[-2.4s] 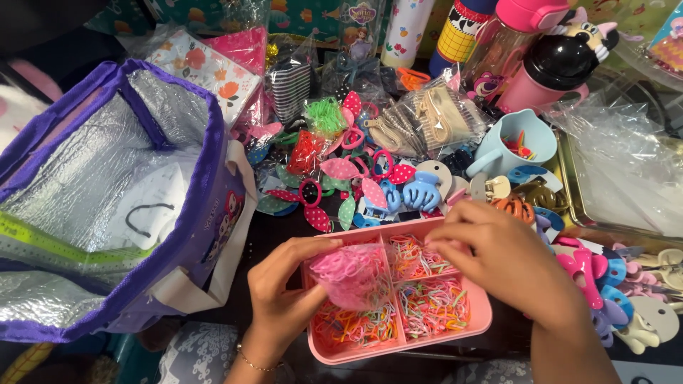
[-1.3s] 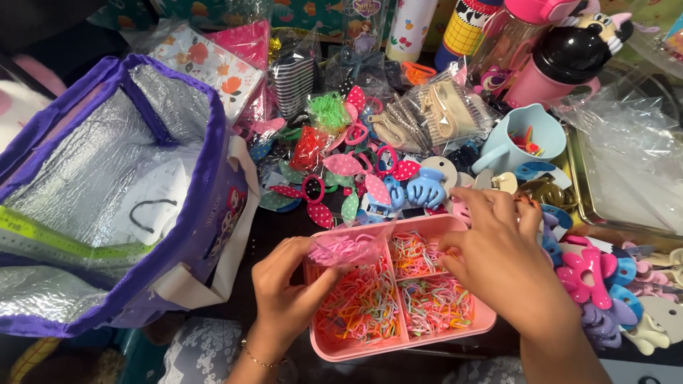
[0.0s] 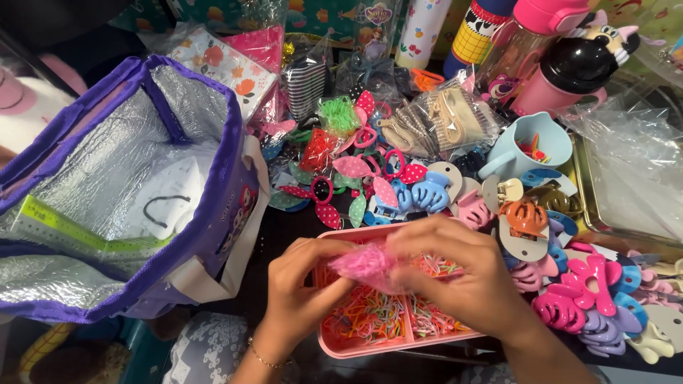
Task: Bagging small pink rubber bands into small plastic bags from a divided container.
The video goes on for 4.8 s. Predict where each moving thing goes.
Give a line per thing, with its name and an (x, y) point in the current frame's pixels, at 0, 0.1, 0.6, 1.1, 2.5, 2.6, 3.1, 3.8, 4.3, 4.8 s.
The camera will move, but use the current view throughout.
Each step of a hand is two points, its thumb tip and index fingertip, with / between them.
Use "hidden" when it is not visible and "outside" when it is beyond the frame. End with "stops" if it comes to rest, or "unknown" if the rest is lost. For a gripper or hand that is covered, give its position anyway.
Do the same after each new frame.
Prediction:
small bag of pink rubber bands: (366, 265) (365, 254) (356, 277) (371, 277) (376, 271) (376, 269) (381, 266) (378, 259) (385, 273) (372, 88)
left hand: (360, 270)/(352, 255) (370, 278)/(344, 245) (366, 287)/(364, 224) (357, 290)/(380, 236) (344, 259)/(347, 255) (339, 260)/(347, 253) (333, 258)/(344, 266) (360, 276)/(350, 239) (368, 286)/(366, 253) (298, 235)/(286, 207)
right hand: (394, 277)/(387, 255) (397, 258)/(393, 250) (406, 322)/(380, 293) (385, 272)/(387, 270) (405, 260)/(403, 250) (413, 256)/(407, 252) (425, 263)/(415, 271) (421, 275)/(415, 246) (392, 278)/(382, 258) (371, 106)/(351, 77)

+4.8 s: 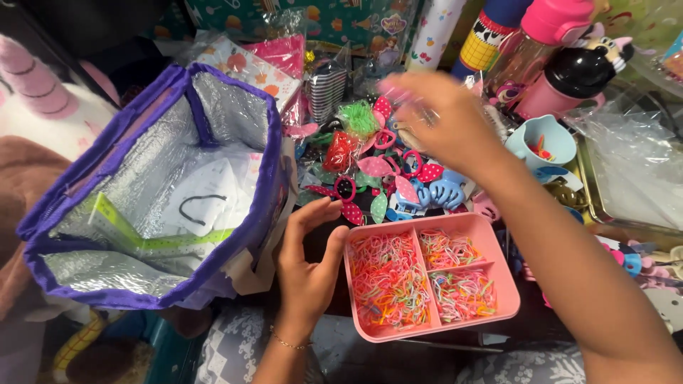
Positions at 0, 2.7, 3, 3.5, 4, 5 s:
small bag of pink rubber bands: (399, 94) (384, 119) stops
small clear plastic bag: hidden hidden (612, 251) (633, 247) (551, 223) (553, 236)
spare clear plastic bags: hidden hidden (629, 209) (614, 211) (525, 215) (539, 213)
left hand: (341, 228)/(329, 203) outside/(638, 346) (602, 237)/(597, 233) (641, 254)/(615, 251) (623, 242)/(571, 209) (546, 255)/(526, 245)
right hand: (401, 110)/(383, 84) outside (600, 277)/(580, 267) (607, 277)/outside (556, 247)/(557, 208) (484, 269)/(549, 254)

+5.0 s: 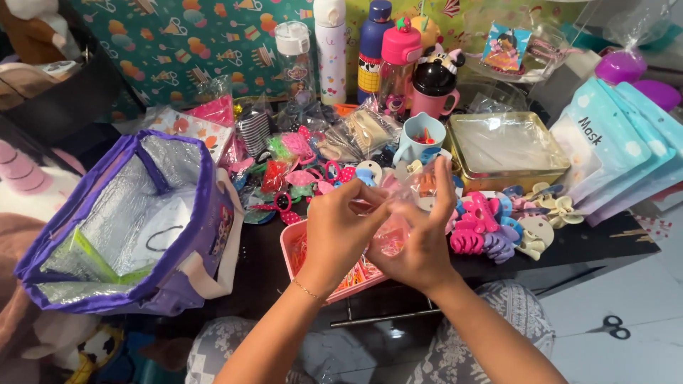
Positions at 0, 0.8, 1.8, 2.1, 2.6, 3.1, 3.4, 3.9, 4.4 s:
small clear plastic bag: (395, 194) (372, 191) (285, 167) (306, 169) (336, 162) (343, 159) (342, 166) (348, 173) hidden
spare clear plastic bags: (414, 187) (395, 180) (502, 108) (478, 122) stops
left hand: (393, 209)/(381, 206) (363, 202)/(350, 202) (280, 155)/(273, 171) (314, 168)/(283, 170) (335, 167)/(304, 158) (342, 163)/(332, 151) (341, 169)/(340, 160) (342, 172)/(354, 162) (351, 189)/(360, 172)
right hand: (361, 232)/(391, 206) (371, 207)/(381, 206) (528, 90)/(528, 95) (479, 117)/(529, 106) (350, 175)/(366, 154) (346, 165)/(349, 163) (353, 169)/(351, 168) (346, 183)/(350, 187) (349, 233)/(349, 222)

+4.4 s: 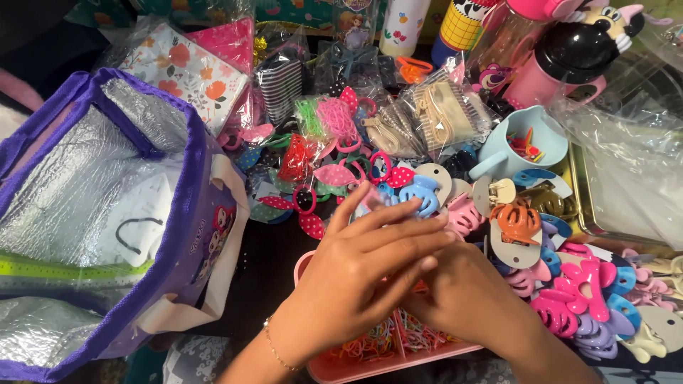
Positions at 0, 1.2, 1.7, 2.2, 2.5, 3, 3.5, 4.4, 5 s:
light blue rubber band: hidden hidden hidden (447, 240) (441, 253) hidden hidden hidden hidden
left hand: (427, 262)/(449, 238) (406, 272)/(401, 210) (403, 267)/(405, 215) (407, 270)/(413, 215) (401, 277)/(421, 222) stops
right hand: (395, 285)/(395, 263) (437, 279)/(436, 264) (425, 263)/(423, 256) (450, 239)/(437, 225) (440, 242)/(441, 229) (428, 239)/(419, 235) (430, 275)/(408, 263) (436, 267)/(422, 262) (424, 263)/(418, 262)

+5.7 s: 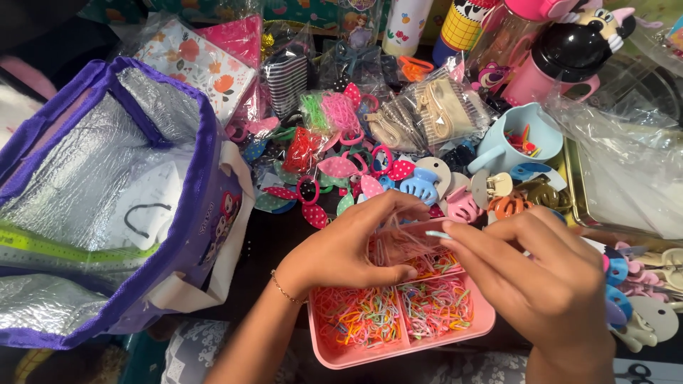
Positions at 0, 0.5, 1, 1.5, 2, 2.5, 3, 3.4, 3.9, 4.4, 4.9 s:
small clear plastic bag: (399, 241) (397, 233) (393, 229) (393, 231) (396, 232) (396, 233) (395, 237) (385, 215) (384, 216) (392, 225) (398, 234)
light blue rubber band: hidden hidden hidden (448, 242) (453, 234) (445, 227) (407, 227) hidden hidden hidden hidden
light blue rubber band: hidden hidden hidden hidden hidden hidden hidden hidden hidden (452, 227) (424, 221)
left hand: (410, 272)/(425, 216) (412, 263)/(415, 207) (407, 257)/(411, 204) (410, 262)/(415, 205) (410, 262)/(415, 205) (411, 262)/(416, 208) (406, 266)/(418, 210) (405, 240)/(408, 191) (405, 239)/(409, 192) (412, 252)/(415, 206) (411, 262)/(419, 209)
right hand: (450, 235)/(451, 222) (451, 230)/(454, 233) (429, 250)/(419, 246) (451, 252)/(452, 248) (459, 242)/(452, 237) (449, 237)/(452, 239) (429, 236)/(410, 228) (420, 254)/(411, 248) (427, 258)/(419, 258) (471, 228)/(479, 220) (438, 220)/(441, 212)

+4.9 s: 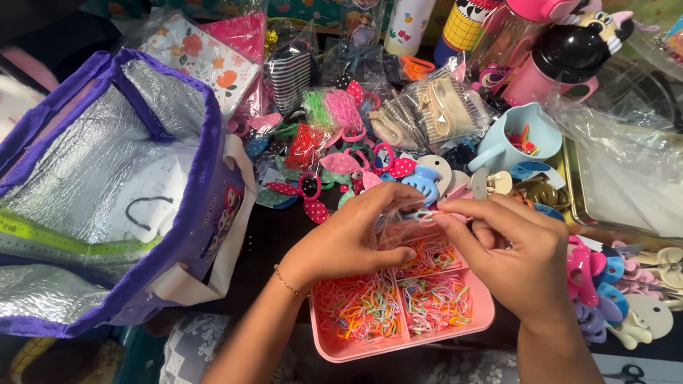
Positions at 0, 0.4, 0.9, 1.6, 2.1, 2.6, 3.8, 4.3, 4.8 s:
small clear plastic bag: (399, 228) (398, 229) (387, 213) (388, 216) (395, 221) (399, 233) (389, 259) (380, 228) (384, 229)
left hand: (412, 255)/(421, 203) (409, 259)/(420, 203) (410, 236)/(412, 183) (409, 239)/(413, 189) (409, 248)/(414, 200) (406, 261)/(420, 205) (399, 302)/(445, 247) (401, 262)/(423, 200) (404, 265)/(423, 206)
right hand: (440, 214)/(443, 206) (452, 216)/(456, 205) (445, 250)/(450, 255) (444, 244)/(447, 248) (452, 235)/(457, 226) (453, 229)/(424, 223) (442, 238)/(441, 216) (442, 243)/(440, 249) (448, 237)/(436, 232)

